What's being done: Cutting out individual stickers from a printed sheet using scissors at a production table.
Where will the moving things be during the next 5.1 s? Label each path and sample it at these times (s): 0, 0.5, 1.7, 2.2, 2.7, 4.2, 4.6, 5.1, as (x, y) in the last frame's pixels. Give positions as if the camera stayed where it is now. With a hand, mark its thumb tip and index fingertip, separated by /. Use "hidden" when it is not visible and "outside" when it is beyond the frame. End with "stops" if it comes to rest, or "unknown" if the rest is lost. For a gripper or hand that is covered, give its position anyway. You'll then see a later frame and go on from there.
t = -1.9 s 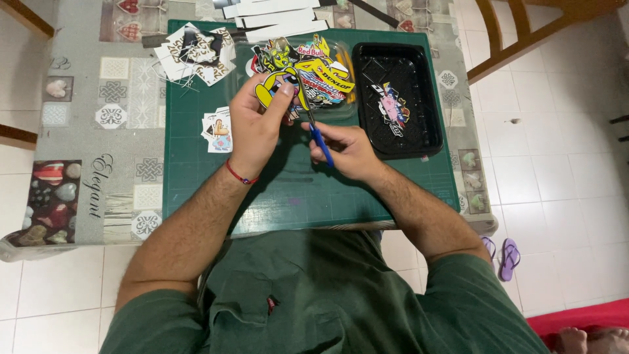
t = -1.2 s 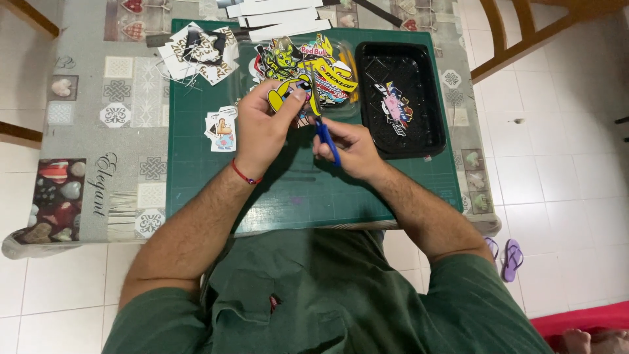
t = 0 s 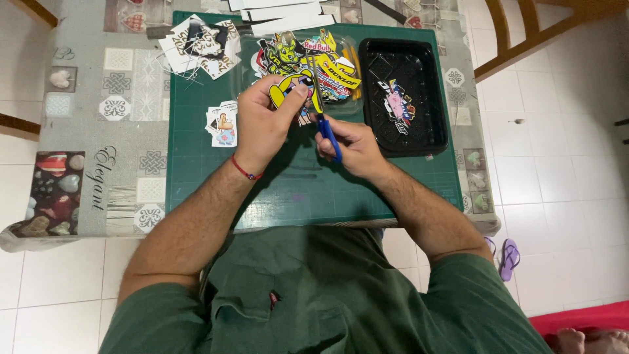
yellow-haired cartoon girl sticker: (295, 91) (292, 92) (298, 99) (298, 98) (294, 95) (301, 87) (297, 83) (292, 78)
left hand: (301, 88)/(301, 88) (300, 87)/(299, 88) (303, 94)/(301, 95) (303, 94)/(301, 95) (305, 92)/(302, 92) (314, 92)/(311, 95) (309, 91)/(307, 83) (302, 87)/(297, 73)
right hand: (318, 143)/(312, 119) (318, 145)/(313, 120) (324, 142)/(317, 115) stops

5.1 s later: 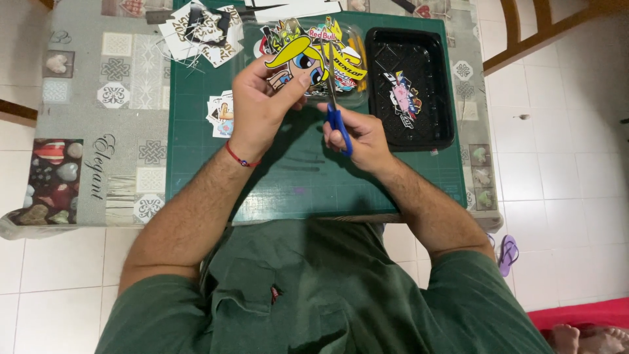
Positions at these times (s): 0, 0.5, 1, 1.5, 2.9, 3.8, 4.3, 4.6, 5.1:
left hand: (308, 76)/(303, 62) (302, 72)/(299, 60) (297, 67)/(289, 65) (298, 65)/(289, 57) (310, 77)/(294, 52) (316, 88)/(303, 60) (315, 91)/(298, 47) stops
right hand: (332, 135)/(320, 107) (329, 137)/(319, 110) (326, 139)/(318, 112) (325, 142)/(315, 116) (330, 141)/(317, 111) (339, 142)/(319, 112) stops

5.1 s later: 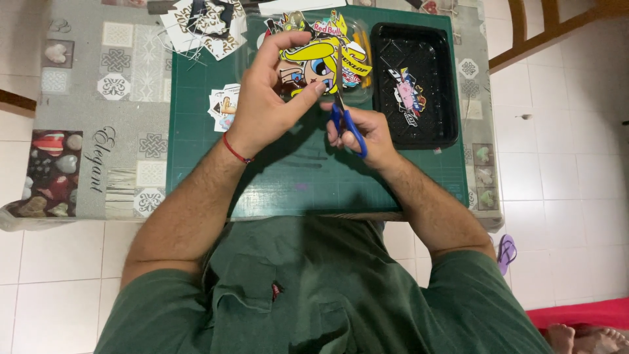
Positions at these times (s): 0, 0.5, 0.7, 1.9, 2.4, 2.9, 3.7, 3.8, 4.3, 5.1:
left hand: (323, 85)/(310, 40) (328, 90)/(314, 50) (328, 89)/(314, 49) (322, 87)/(311, 48) (321, 82)/(304, 40) (319, 74)/(317, 65) (312, 64)/(313, 61) stops
right hand: (344, 138)/(325, 107) (344, 134)/(326, 110) (343, 134)/(326, 110) (339, 133)/(327, 106) (338, 132)/(327, 107) (336, 132)/(326, 106) (332, 134)/(325, 108) stops

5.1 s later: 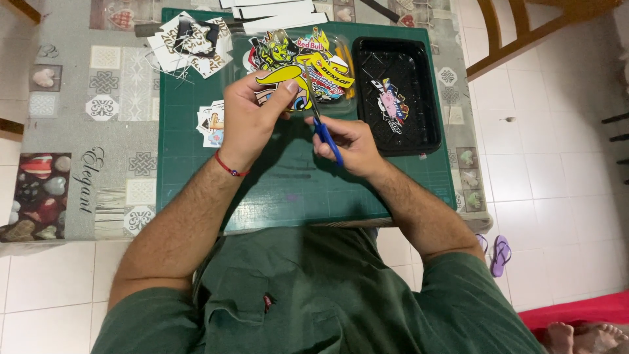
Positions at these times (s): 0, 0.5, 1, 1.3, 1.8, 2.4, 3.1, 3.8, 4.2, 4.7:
yellow-haired cartoon girl sticker: (287, 90) (288, 92) (291, 95) (291, 95) (291, 95) (287, 95) (284, 95) (282, 96) (279, 98) (286, 105)
left hand: (294, 82)/(294, 77) (295, 82)/(295, 79) (299, 85)/(298, 82) (301, 88)/(300, 83) (300, 88)/(299, 83) (297, 88)/(298, 82) (296, 87)/(297, 88) (295, 89)/(295, 85) (294, 89)/(295, 85) (300, 98)/(303, 99)
right hand: (317, 148)/(308, 121) (318, 150)/(309, 122) (322, 149)/(307, 122) (322, 149)/(307, 126) (322, 148)/(307, 128) (321, 147)/(306, 133) (321, 149)/(306, 126) (321, 151)/(309, 126) (322, 151)/(310, 126) (324, 151)/(313, 147)

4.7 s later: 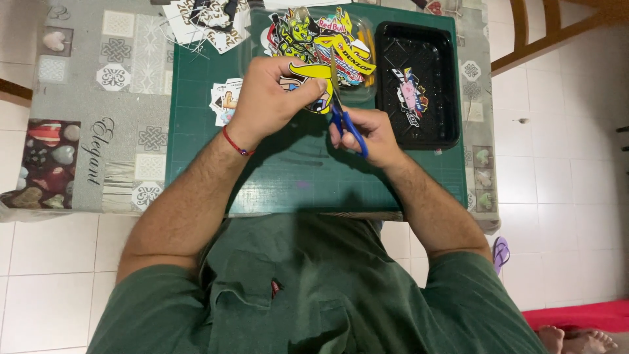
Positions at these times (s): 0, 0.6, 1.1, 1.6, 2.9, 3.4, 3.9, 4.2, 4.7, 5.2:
yellow-haired cartoon girl sticker: (308, 88) (306, 88) (308, 89) (311, 92) (338, 97) (339, 100) (326, 111) (322, 112) (317, 106) (312, 97)
blue-handled scissors: (337, 103) (337, 103) (338, 104) (340, 105) (350, 105) (350, 107) (345, 110) (342, 110) (340, 105) (338, 105)
left hand: (323, 80)/(326, 82) (322, 81)/(325, 79) (325, 85)/(327, 81) (327, 87)/(329, 85) (327, 81)/(322, 86) (327, 84)/(320, 89) (315, 95)/(315, 99) (314, 96)/(314, 98) (318, 86)/(314, 93) (323, 74)/(319, 81)
right hand: (343, 138)/(330, 133) (343, 140)/(327, 116) (343, 141)/(334, 141) (344, 140)/(334, 141) (350, 135)/(338, 133) (353, 136)/(337, 126) (355, 141)/(330, 121) (355, 142)/(334, 132) (353, 138)/(343, 139) (349, 137)/(333, 131)

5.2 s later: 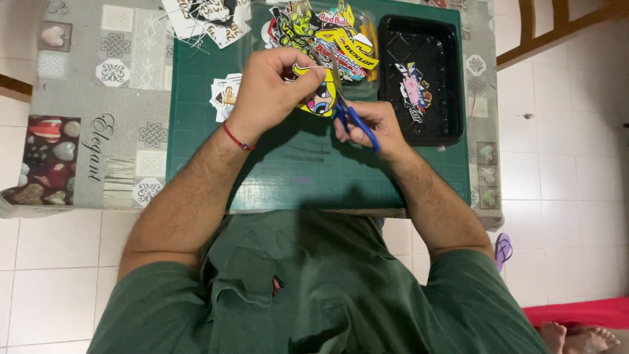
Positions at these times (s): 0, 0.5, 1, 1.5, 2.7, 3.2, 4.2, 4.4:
yellow-haired cartoon girl sticker: (313, 92) (315, 94) (341, 96) (350, 98) (349, 95) (344, 93) (327, 86) (327, 85)
blue-handled scissors: (340, 100) (341, 101) (354, 101) (355, 100) (355, 99) (355, 98) stops
left hand: (325, 69)/(320, 77) (326, 71)/(321, 81) (331, 83)/(327, 89) (339, 91)/(330, 96) (338, 88)/(330, 94) (334, 83)/(328, 88) (322, 64)/(317, 71) (322, 65)/(316, 70)

